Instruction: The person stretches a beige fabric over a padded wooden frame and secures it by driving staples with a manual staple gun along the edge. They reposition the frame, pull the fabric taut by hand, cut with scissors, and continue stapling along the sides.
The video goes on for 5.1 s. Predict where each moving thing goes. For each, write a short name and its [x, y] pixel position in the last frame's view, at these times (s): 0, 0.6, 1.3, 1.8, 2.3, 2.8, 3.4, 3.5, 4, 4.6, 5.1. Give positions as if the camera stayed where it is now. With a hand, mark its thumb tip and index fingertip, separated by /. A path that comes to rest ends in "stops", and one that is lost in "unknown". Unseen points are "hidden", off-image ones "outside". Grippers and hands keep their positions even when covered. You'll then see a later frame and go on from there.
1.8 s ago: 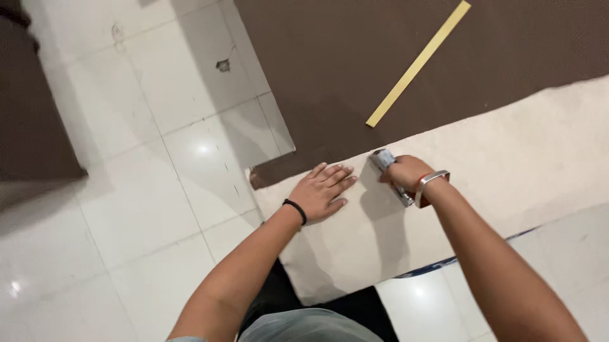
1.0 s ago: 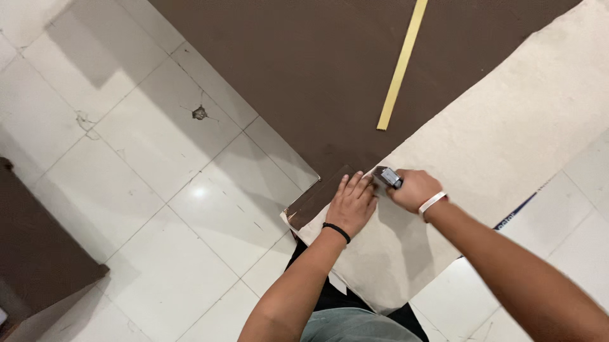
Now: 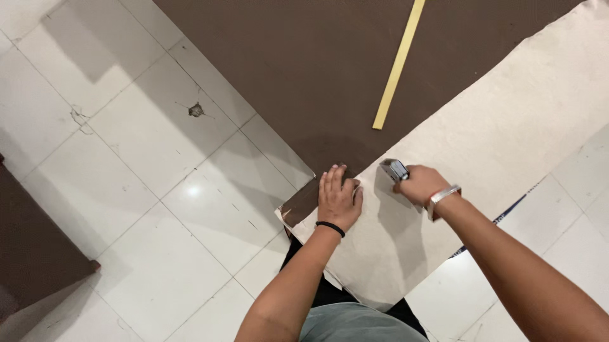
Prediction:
metal staple gun with red handle: [396, 171] [395, 169] [371, 192] [370, 197] [358, 197] [345, 208] [338, 217] [336, 216] [385, 241] [471, 269] [526, 286]
long beige fabric strip with blue reverse: [466, 157] [466, 157] [466, 157] [458, 161] [458, 163] [451, 164] [450, 166] [445, 167] [468, 145] stops
left hand: [360, 190]/[355, 184] [360, 189]/[356, 182] [340, 188]/[349, 169] [335, 209]/[317, 186] [308, 197]/[315, 184] [304, 200]/[315, 185] [301, 202]/[315, 186] [300, 203]/[314, 187] [292, 213]/[306, 194] [412, 257]/[408, 224] [427, 237]/[417, 205]
right hand: [395, 188]/[402, 184] [397, 181]/[399, 174] [368, 204]/[375, 200] [369, 213]/[374, 207] [359, 212]/[364, 204] [347, 224]/[354, 216] [337, 236]/[350, 228] [343, 233]/[351, 227] [381, 260]/[392, 251] [468, 275]/[466, 271] [523, 284]/[513, 284]

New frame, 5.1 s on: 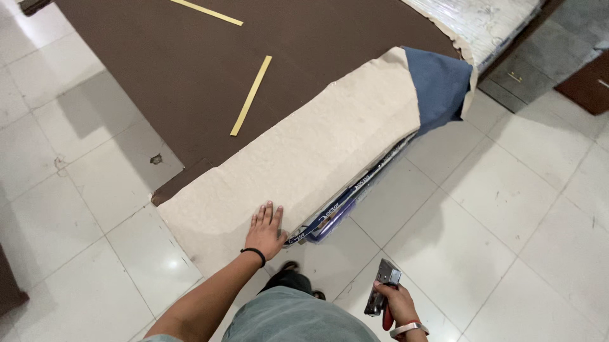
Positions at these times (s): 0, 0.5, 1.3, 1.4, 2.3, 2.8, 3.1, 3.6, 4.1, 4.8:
metal staple gun with red handle: [383, 287] [368, 198] [313, 122] [312, 121] [335, 107] [326, 106] [374, 122] [491, 147] [491, 97] [439, 40]
long beige fabric strip with blue reverse: [309, 157] [309, 157] [309, 157] [309, 157] [309, 157] [309, 157] [309, 157] [309, 157] [309, 157] [321, 142]
left hand: [286, 233]/[279, 206] [320, 173]/[308, 152] [324, 153]/[305, 135] [321, 152]/[304, 135] [312, 136]/[306, 123] [309, 136]/[303, 123] [301, 142]/[298, 127] [396, 130]/[380, 112] [431, 107]/[408, 108] [409, 97]/[397, 94]
right hand: [378, 283]/[377, 288] [361, 211]/[361, 207] [312, 133]/[321, 138] [311, 133]/[319, 140] [333, 118]/[339, 123] [326, 122]/[334, 123] [373, 142]/[375, 142] [482, 153]/[478, 158] [481, 107]/[478, 110] [436, 59]/[439, 43]

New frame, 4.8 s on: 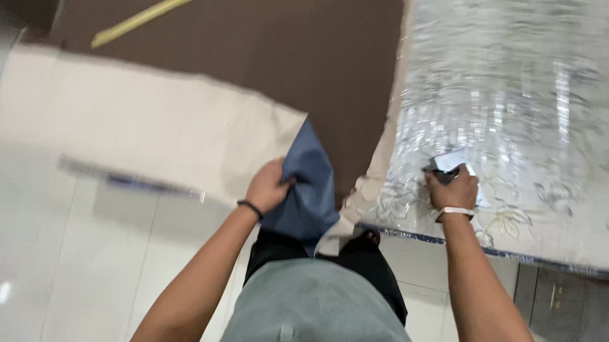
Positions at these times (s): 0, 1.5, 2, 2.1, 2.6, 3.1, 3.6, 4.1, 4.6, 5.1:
long beige fabric strip with blue reverse: [176, 128] [204, 130] [215, 135] [220, 141] [226, 124] [229, 99] stops
left hand: [294, 181]/[294, 165] [437, 141]/[420, 143] [340, 166]/[327, 141] [340, 176]/[325, 147] [350, 162]/[336, 136] [230, 205]/[224, 193] [195, 215]/[196, 209] [141, 235]/[155, 237] [40, 225]/[63, 223] outside/[7, 195]
right hand: [429, 180]/[461, 169] [401, 199]/[457, 173] [436, 150]/[441, 159] [436, 147]/[440, 154] [387, 187]/[397, 173] [325, 191]/[328, 184] [254, 217]/[232, 191] [174, 190]/[150, 162] [93, 174]/[84, 149] [41, 169]/[27, 141]

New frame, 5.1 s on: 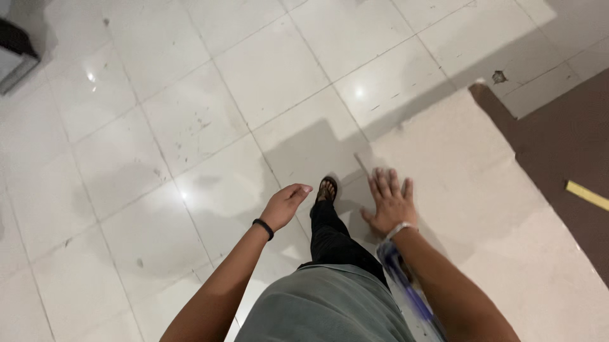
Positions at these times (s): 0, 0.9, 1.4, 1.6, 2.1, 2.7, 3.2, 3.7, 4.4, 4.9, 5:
left hand: [305, 190]/[307, 191] [276, 6]/[286, 22] outside outside outside outside outside outside outside outside outside
right hand: [361, 210]/[372, 174] [360, 30]/[362, 32] outside outside outside outside outside outside outside outside outside

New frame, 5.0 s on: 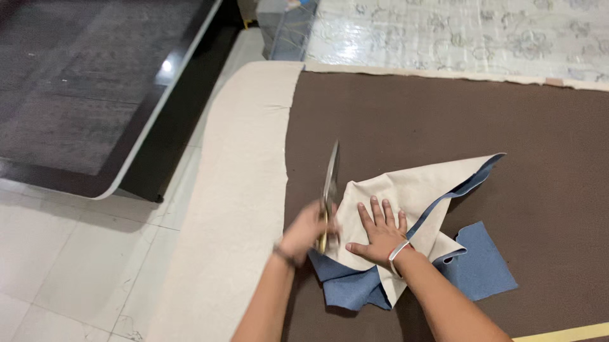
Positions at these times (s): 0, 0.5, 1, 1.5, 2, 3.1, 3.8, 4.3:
large brass-handled scissors: [327, 199] outside hidden hidden hidden hidden outside outside
left hand: [337, 223]/[335, 214] outside unknown
right hand: [349, 249]/[361, 204] outside unknown

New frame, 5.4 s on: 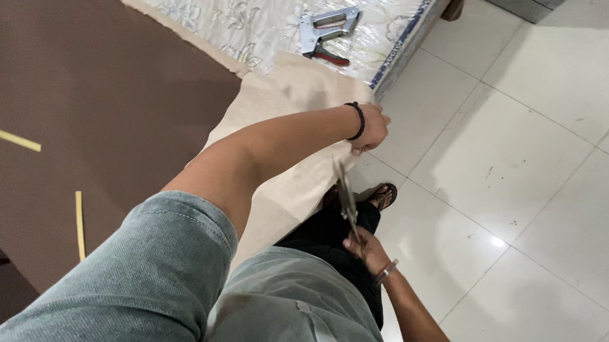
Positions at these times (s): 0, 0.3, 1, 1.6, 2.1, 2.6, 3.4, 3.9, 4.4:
large brass-handled scissors: [348, 207] [352, 192] [341, 137] [335, 118] [317, 99] [285, 71] outside hidden hidden
long beige fabric strip with blue reverse: [281, 185] [287, 196] [210, 218] [204, 228] [188, 224] [164, 230] [176, 228] [180, 203] [236, 215]
small beige and blue fabric offcut: hidden hidden hidden hidden [374, 61] [353, 27] outside outside hidden
left hand: [352, 152]/[357, 148] [355, 153]/[359, 149] [376, 138]/[373, 140] [393, 97]/[393, 93] [415, 53]/[413, 49] outside [290, 116]/[296, 92] [315, 129]/[311, 125] [310, 132]/[308, 131]
right hand: [344, 240]/[352, 243] [346, 226]/[360, 232] [355, 190]/[358, 193] [365, 153]/[369, 155] [341, 132]/[350, 136] [305, 92]/[319, 94] outside [362, 167]/[362, 162] [332, 207]/[343, 197]

